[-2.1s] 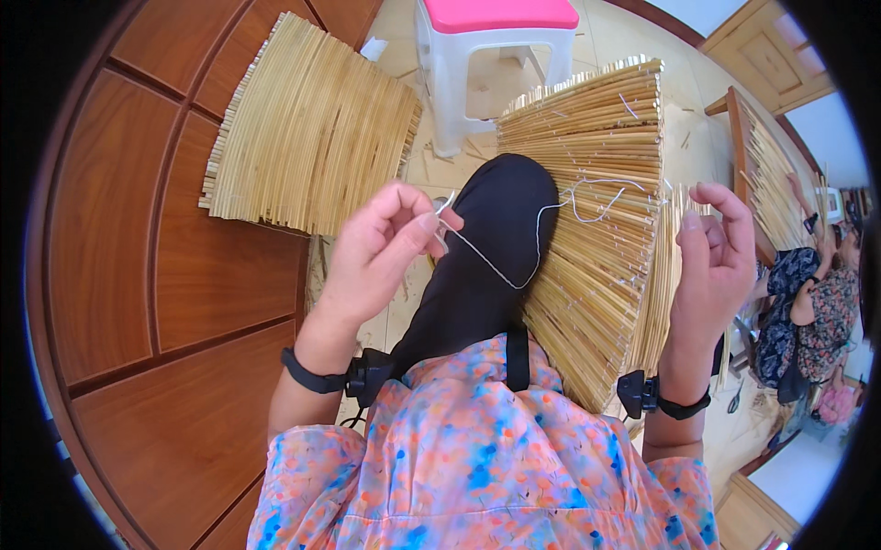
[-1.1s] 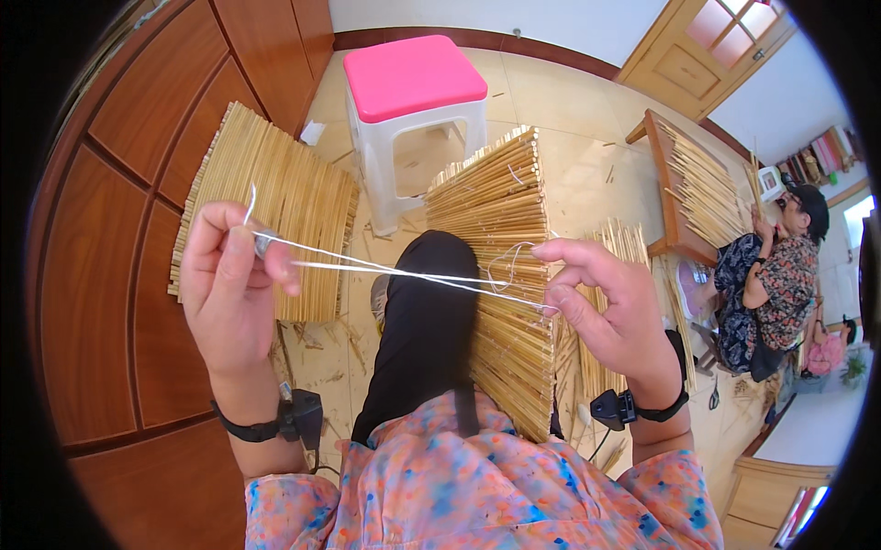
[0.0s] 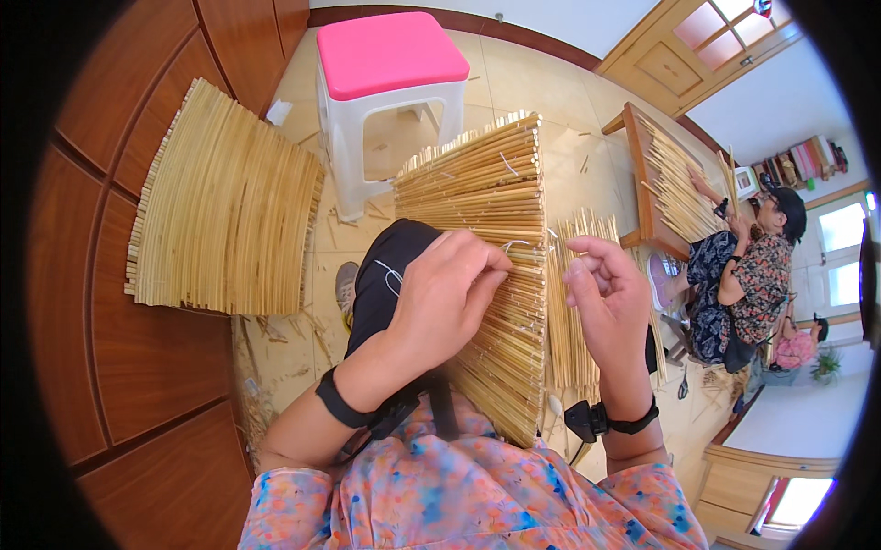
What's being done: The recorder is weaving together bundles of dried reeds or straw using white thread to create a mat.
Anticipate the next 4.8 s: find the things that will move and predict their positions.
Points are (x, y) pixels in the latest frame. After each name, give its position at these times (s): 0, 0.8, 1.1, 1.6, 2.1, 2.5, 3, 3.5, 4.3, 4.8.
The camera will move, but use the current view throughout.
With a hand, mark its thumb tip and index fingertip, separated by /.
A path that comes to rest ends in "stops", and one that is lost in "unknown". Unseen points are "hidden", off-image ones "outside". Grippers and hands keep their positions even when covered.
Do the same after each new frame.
reed mat with loose white stitches: (509, 282) (517, 288) (511, 288) (501, 263) (501, 246) (506, 256) (509, 272) (508, 279) (500, 272) (495, 266)
white thread with needle: (392, 279) (395, 282) (394, 281) (480, 264) (480, 287) (487, 273) (514, 249) (519, 248) (506, 230) (501, 212)
left hand: (495, 271)/(497, 265) (509, 255)/(514, 248) (505, 257)/(505, 249) (424, 297)/(428, 287) (490, 240)/(486, 245) (488, 246)/(486, 249) (500, 235)/(502, 216) (515, 230)/(512, 223) (493, 214)/(495, 206) (484, 181)/(483, 179)
right hand: (566, 263)/(569, 241) (537, 266)/(540, 247) (532, 267)/(537, 252) (529, 268)/(534, 249) (502, 274)/(517, 246) (506, 270)/(523, 245) (531, 247)/(532, 235) (525, 233)/(529, 232) (512, 220)/(527, 228) (519, 224)/(531, 232)

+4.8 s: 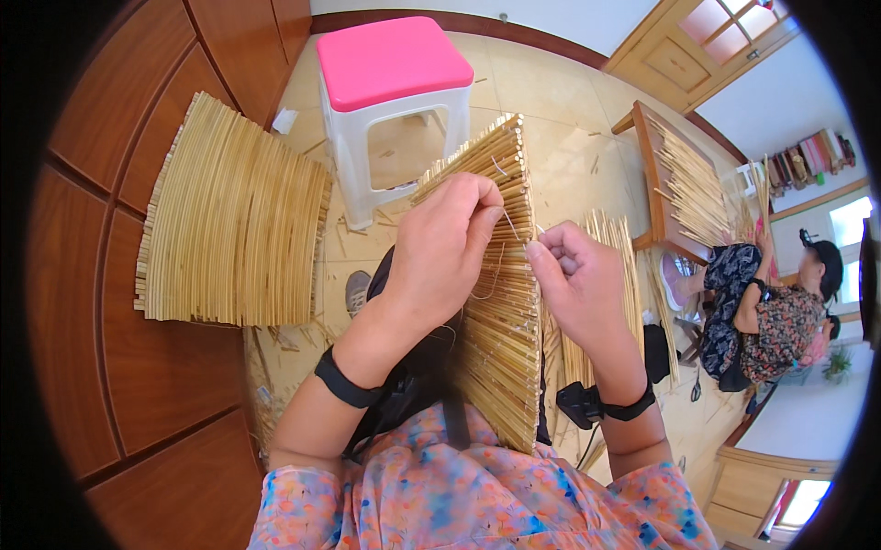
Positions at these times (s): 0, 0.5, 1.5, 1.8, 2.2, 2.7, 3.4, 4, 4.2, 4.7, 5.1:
reed mat with loose white stitches: (501, 289) (498, 285) (495, 283) (495, 284) (498, 288) (499, 286) (500, 283) (494, 276) (500, 281) (490, 272) (488, 255)
white thread with needle: (507, 234) (490, 272) (465, 276) (462, 274) (458, 269) (446, 309) (443, 304) (441, 298) (441, 294) (444, 282) (449, 268)
left hand: (488, 203)/(487, 201) (469, 223)/(469, 220) (449, 167)/(459, 208) (460, 157)/(464, 202) (488, 173)/(480, 212) (511, 243)/(502, 219) (517, 234)/(498, 225) (510, 233)/(498, 216) (503, 233)/(493, 216) (463, 230)/(449, 218) (458, 233)/(449, 216)
right hand: (526, 246)/(539, 253) (523, 232)/(548, 247) (534, 231)/(544, 247) (519, 231)/(542, 246) (524, 231)/(545, 253) (526, 229)/(541, 245) (530, 253)/(536, 250) (532, 199)/(538, 218) (551, 191)/(550, 205) (484, 288)/(507, 288) (474, 274)/(494, 262)

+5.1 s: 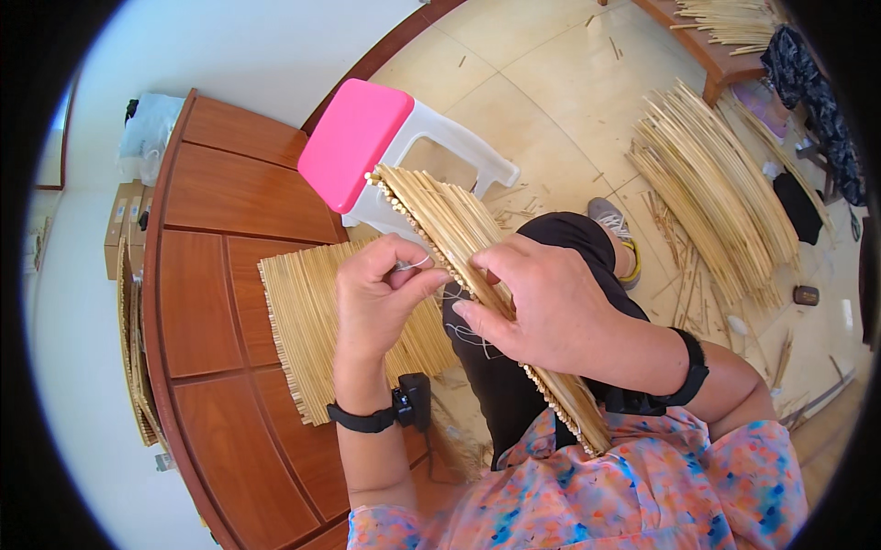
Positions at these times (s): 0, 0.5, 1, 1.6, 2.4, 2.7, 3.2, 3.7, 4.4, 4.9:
reed mat with loose white stitches: (475, 275) (480, 277) (504, 293) (511, 301) (517, 278) (528, 266) (534, 261) (538, 265) (509, 276) (510, 272)
white thread with needle: (454, 305) (470, 322) (465, 321) (460, 325) (451, 282) (493, 256) (509, 245) (509, 241) (506, 232) (507, 229)
left hand: (446, 270)/(421, 267) (462, 274)/(429, 265) (445, 231)/(434, 232) (391, 239)/(407, 242) (473, 337)/(467, 338) (444, 272)/(444, 274) (470, 268)/(468, 248) stops
right hand: (467, 304)/(489, 275) (492, 297)/(501, 278) (496, 276)/(515, 257) (485, 228)/(512, 231) (518, 212)/(538, 217) (541, 205)/(553, 203) (552, 211)/(559, 207) (547, 203)/(548, 196) (539, 202)/(540, 196) (539, 200)/(541, 194)

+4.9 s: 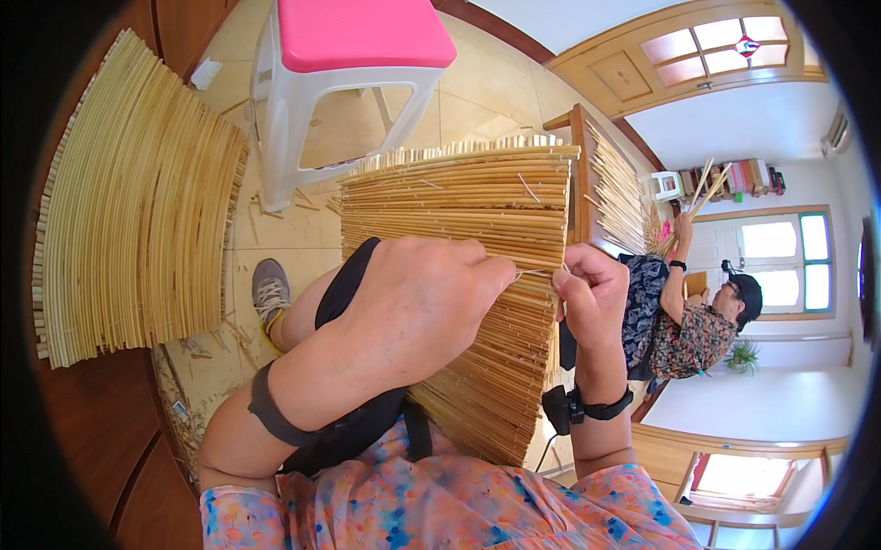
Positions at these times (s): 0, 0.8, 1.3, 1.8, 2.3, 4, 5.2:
reed mat with loose white stitches: (496, 305) (497, 304) (499, 309) (507, 307) (505, 307) (502, 311) (504, 361)
left hand: (479, 287)/(496, 268) (478, 288)/(496, 268) (480, 287)/(497, 269) (477, 283)/(485, 274) (471, 282)/(483, 267) (470, 289)/(486, 268) (495, 290)/(491, 288)

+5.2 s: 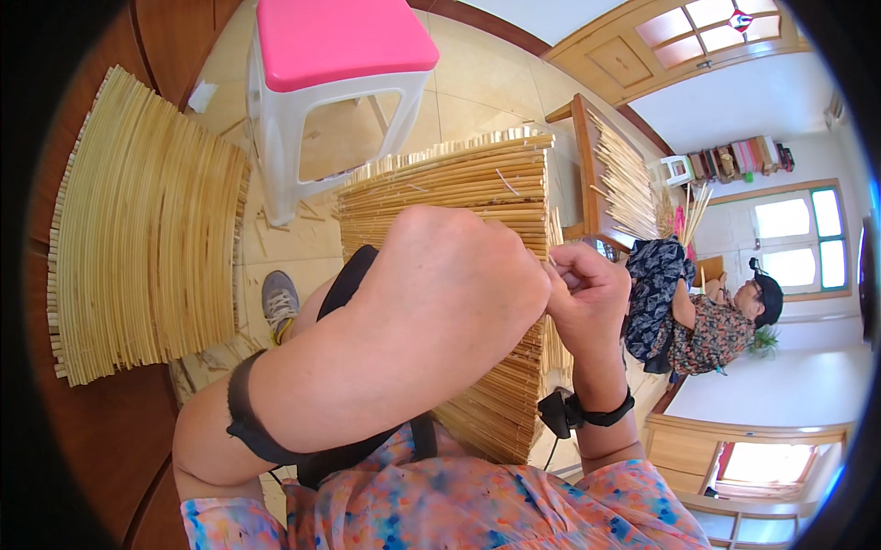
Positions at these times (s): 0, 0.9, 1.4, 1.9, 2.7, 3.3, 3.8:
reed mat with loose white stitches: (507, 360) (503, 298) (507, 282) (516, 279) (511, 272) (497, 313) (637, 251)
white thread with needle: hidden (481, 279) (433, 328) (415, 316) (416, 322) (431, 302) (431, 302)
left hand: (486, 290)/(481, 287) (474, 263)/(479, 260) (467, 262)/(476, 261) (450, 262)/(458, 253) (461, 252)/(466, 246) (510, 383)/(500, 355) (483, 250)/(498, 215)
right hand: (536, 262)/(541, 259) (521, 281)/(521, 278) (512, 281)/(517, 292) (491, 287)/(505, 304) (486, 287)/(500, 300) (501, 219)/(490, 214) (657, 239)/(683, 236)

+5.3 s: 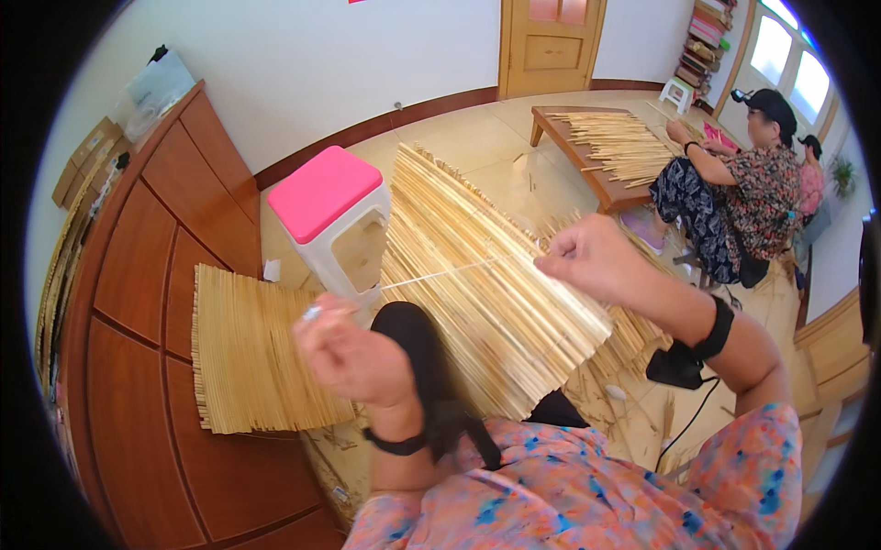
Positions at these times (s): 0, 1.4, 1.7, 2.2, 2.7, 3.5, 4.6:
reed mat with loose white stitches: (475, 289) (466, 256) (478, 256) (475, 278) (474, 261) (469, 268) (456, 285)
white thread with needle: (427, 276) (389, 332) (337, 361) (297, 402) (405, 335) (434, 298) (411, 336)
left hand: (330, 318)/(342, 312) (356, 281)/(373, 315) (244, 295)/(246, 340) (219, 372)/(218, 384) (416, 298)/(414, 256) (423, 305)/(460, 288) (408, 316)/(412, 277)
right hand: (534, 266)/(558, 276) (485, 277)/(487, 291) (470, 205)/(454, 197) (450, 267)/(416, 257) (491, 252)/(466, 230) (501, 232)/(521, 242) (456, 283)/(458, 272)

